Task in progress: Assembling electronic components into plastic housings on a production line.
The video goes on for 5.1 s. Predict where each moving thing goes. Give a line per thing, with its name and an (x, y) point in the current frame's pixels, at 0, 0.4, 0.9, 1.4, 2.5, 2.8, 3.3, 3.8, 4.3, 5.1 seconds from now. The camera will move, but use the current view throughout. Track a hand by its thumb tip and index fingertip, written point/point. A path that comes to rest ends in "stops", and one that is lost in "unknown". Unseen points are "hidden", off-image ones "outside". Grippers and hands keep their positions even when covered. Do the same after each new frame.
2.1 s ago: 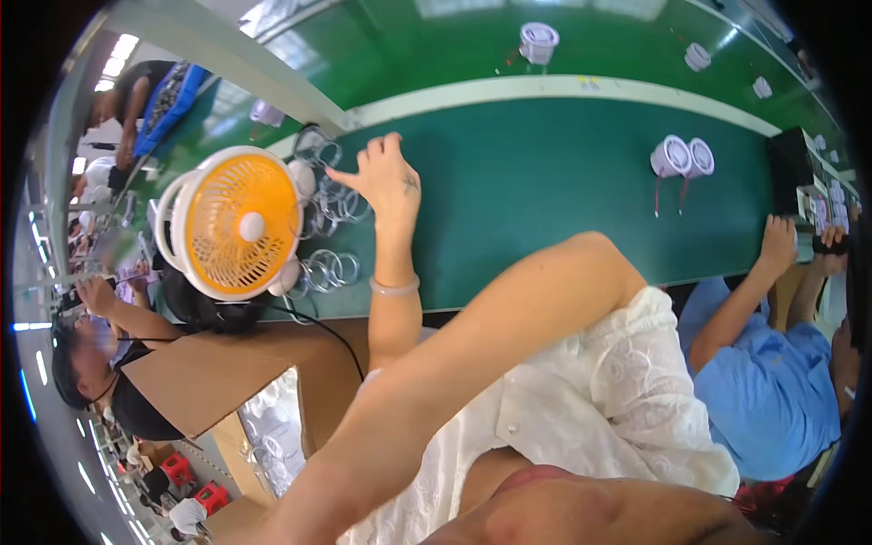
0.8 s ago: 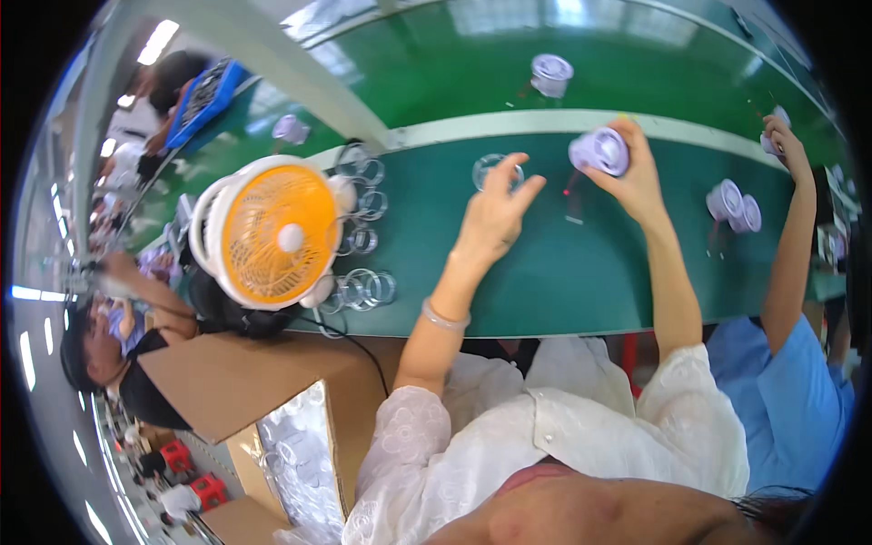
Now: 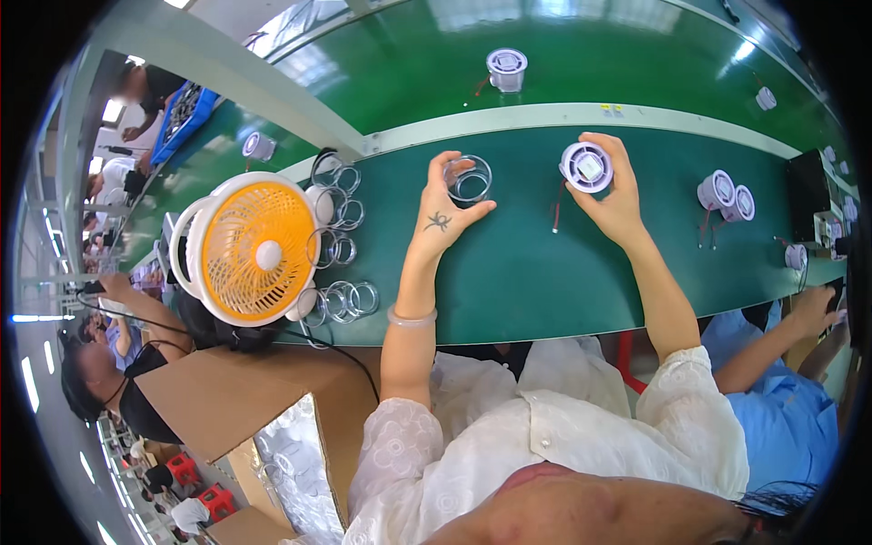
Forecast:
lilac cylindrical component with red wire: (587, 166) (575, 167) (569, 178) (593, 159) (582, 183) (572, 186) (551, 205) (554, 205) (552, 208) (563, 232)
clear plastic housing: (467, 178) (470, 179) (494, 191) (499, 193) (510, 193) (511, 197) (524, 205) (521, 206) (540, 204) (561, 232)
left hand: (495, 207)/(459, 155) (489, 205)/(461, 161) (519, 220)/(487, 191) (524, 218)/(495, 186) (530, 220)/(514, 201) (532, 221)/(525, 186) (544, 231)/(531, 200) (530, 217)/(527, 212) (537, 221)/(525, 221) (568, 267)/(553, 210)
right hand: (575, 182)/(583, 137) (563, 184)/(576, 132) (560, 193)/(569, 148) (618, 141)/(567, 134) (594, 166)/(580, 148) (568, 176)/(568, 174) (547, 210)/(549, 204) (553, 211)/(549, 196) (556, 211)/(551, 174) (597, 184)/(547, 176)

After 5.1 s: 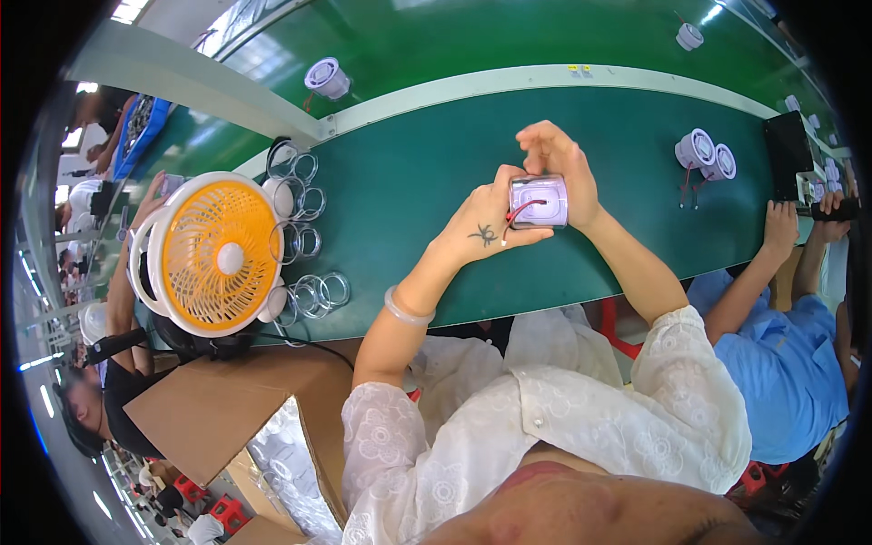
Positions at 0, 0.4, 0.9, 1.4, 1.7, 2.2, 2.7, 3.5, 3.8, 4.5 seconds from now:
lilac cylindrical component with red wire: (540, 202) (530, 210) (482, 171) (575, 107) (547, 64) (471, 19) stops
clear plastic housing: (537, 202) (533, 210) (493, 159) (560, 106) (547, 66) (528, 26) stops
clear plastic housing: (332, 289) (332, 289) (332, 289) (332, 288) (331, 287) (432, 193) (447, 171) (467, 142) (458, 142) (460, 146)
lilac cylindrical component with red wire: (694, 149) (694, 149) (694, 149) (694, 149) (694, 149) (694, 149) (696, 151) (547, 133) (544, 140) (540, 151)
left hand: (546, 237)/(526, 178) (545, 244)/(521, 185) (509, 179)/(476, 135) (373, 225)/(325, 206) (344, 277)/(322, 262) (451, 219)/(463, 191) (473, 192)/(420, 137) (476, 147)/(463, 137) (466, 147)/(455, 135) (467, 151)/(458, 136)
right hand: (573, 148)/(518, 144) (596, 192)/(521, 151) (519, 187)/(510, 137) (581, 102)/(532, 126) (574, 65)/(545, 73) (546, 51)/(545, 16) (701, 168)/(691, 118) (536, 158)/(559, 98) (525, 167)/(555, 102) (533, 168)/(551, 101)

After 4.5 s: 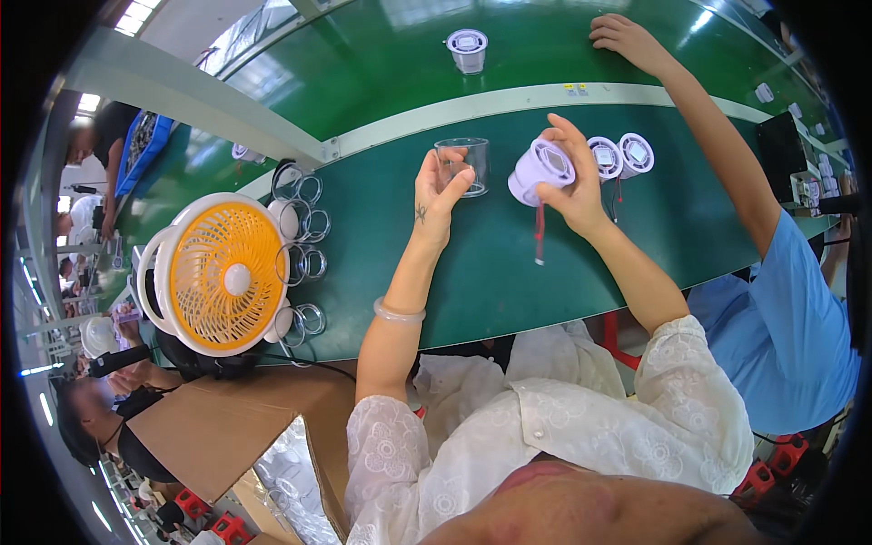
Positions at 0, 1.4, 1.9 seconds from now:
clear plastic housing: (462, 168) (475, 166) (491, 181)
left hand: (469, 172)/(459, 158) (490, 188)/(476, 166) (490, 200)/(505, 170)
right hand: (533, 187)/(548, 121) (559, 157)/(547, 136) (523, 181)/(523, 172)

